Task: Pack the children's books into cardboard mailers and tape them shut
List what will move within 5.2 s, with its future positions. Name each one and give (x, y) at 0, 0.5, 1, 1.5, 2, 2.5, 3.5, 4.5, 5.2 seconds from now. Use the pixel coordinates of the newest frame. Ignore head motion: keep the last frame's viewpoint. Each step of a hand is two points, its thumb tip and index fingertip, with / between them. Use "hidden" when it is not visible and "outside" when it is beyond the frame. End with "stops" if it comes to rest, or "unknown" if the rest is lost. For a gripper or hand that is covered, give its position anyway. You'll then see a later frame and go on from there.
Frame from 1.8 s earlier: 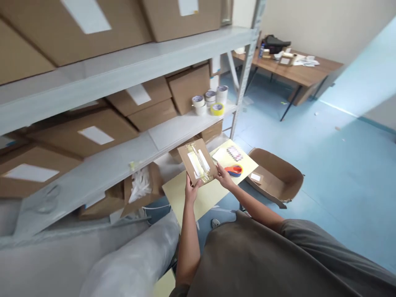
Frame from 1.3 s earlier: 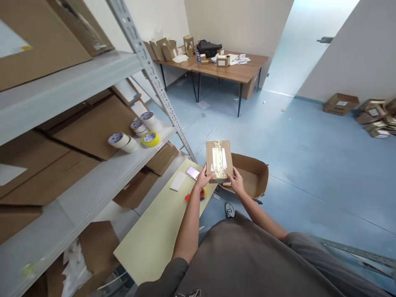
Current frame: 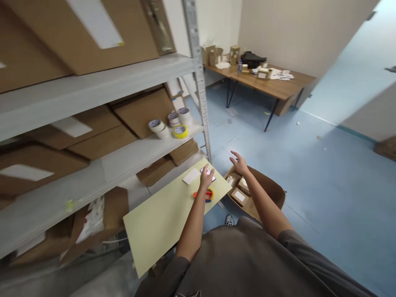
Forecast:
orange and blue tape dispenser: (205, 196) (205, 196) (200, 198) (206, 194) (193, 190) (165, 207) (147, 216) (146, 157) (145, 152)
left hand: (214, 168)/(209, 163) (161, 200)/(156, 192) (186, 205)/(182, 198) (199, 215)/(194, 209) (172, 201)/(171, 193) (149, 224)/(153, 217) (109, 234)/(120, 226) (119, 205)/(100, 200) (122, 211)/(114, 205)
right hand: (230, 157)/(229, 151) (182, 185)/(181, 176) (200, 195)/(199, 188) (204, 200)/(204, 199) (197, 196)/(193, 191) (170, 215)/(167, 200) (146, 229)/(149, 211) (153, 159)/(148, 154) (136, 172)/(127, 165)

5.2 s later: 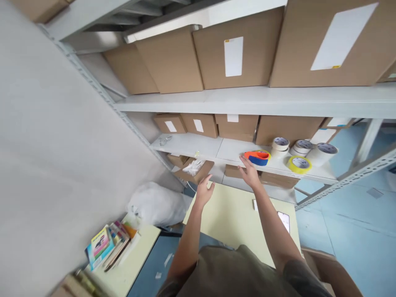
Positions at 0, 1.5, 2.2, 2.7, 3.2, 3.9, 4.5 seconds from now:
small stack of pink and turquoise books: (100, 246) (70, 267) (95, 253) (105, 259) (112, 258) (115, 256) (134, 256)
left hand: (215, 182)/(214, 174) (101, 268)/(99, 261) (113, 259)/(103, 260) (114, 266)/(115, 268) (117, 267)/(119, 267) (107, 264)/(113, 264) (105, 268)/(109, 266)
right hand: (239, 167)/(238, 156) (118, 249)/(116, 240) (122, 248)/(124, 238) (128, 255)/(125, 249) (131, 253)/(129, 249) (126, 249)/(129, 246) (132, 263)/(140, 265)

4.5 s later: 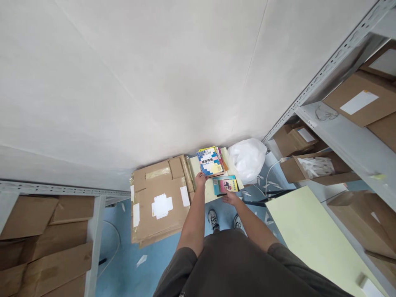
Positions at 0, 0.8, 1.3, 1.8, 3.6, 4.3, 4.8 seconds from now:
blue, white and yellow book: (210, 161) (209, 165) (230, 164) (332, 200) outside (338, 230) (315, 221)
left hand: (204, 172)/(204, 171) (208, 175)/(203, 174) (220, 178)/(217, 171) (314, 208)/(312, 192) outside (334, 224)/(329, 213) (309, 223)/(306, 216)

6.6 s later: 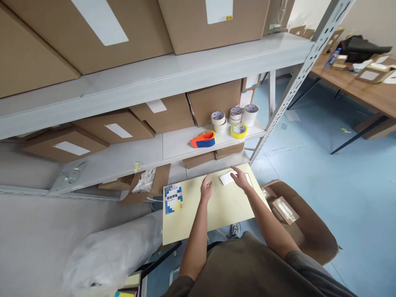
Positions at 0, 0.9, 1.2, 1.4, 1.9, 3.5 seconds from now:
orange and blue tape dispenser: (204, 140) (211, 154) (227, 183) (232, 194) (235, 199) (237, 202)
left hand: (213, 179)/(210, 174) (186, 193)/(185, 186) (196, 198)/(196, 191) (203, 202)/(201, 196) (207, 203)/(204, 197) unknown
right hand: (231, 173)/(229, 166) (212, 161)/(212, 154) (226, 188)/(227, 183) (231, 198)/(233, 192) (230, 195)/(231, 190) (101, 296)/(93, 286)

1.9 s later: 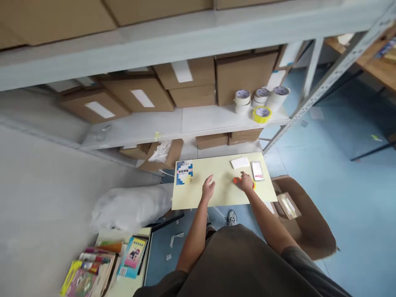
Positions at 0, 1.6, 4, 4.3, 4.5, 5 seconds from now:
translucent white wrapping sheet: hidden (126, 226) (158, 185) (197, 181) (205, 185) (208, 183)
right hand: (238, 178)/(240, 173) (117, 237)/(111, 228) (153, 200)/(153, 183) (195, 194)/(196, 174) (211, 189)/(211, 182) (223, 178)/(223, 174)

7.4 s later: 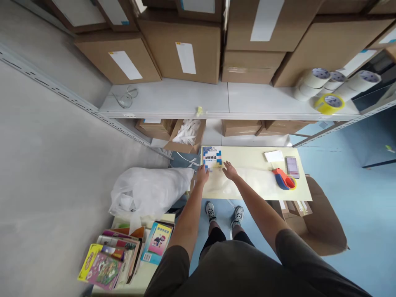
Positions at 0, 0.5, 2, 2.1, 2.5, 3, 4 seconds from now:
blue, white and yellow book: (212, 158) (207, 155) (213, 179) (213, 179) (215, 173) (230, 177) (220, 177)
translucent white wrapping sheet: (244, 181) (244, 181) (244, 181) (244, 181) (243, 180) (250, 181) (237, 179)
left hand: (209, 170)/(206, 164) (200, 161)/(201, 156) (208, 183)/(205, 184) (207, 183)/(205, 184) (213, 180)/(213, 176) (230, 188)/(231, 181) (218, 183)/(215, 178)
right hand: (223, 169)/(223, 162) (214, 165)/(215, 157) (219, 193)/(220, 181) (218, 192)/(219, 181) (217, 180)/(217, 177) (239, 178)/(238, 181) (226, 180)/(224, 179)

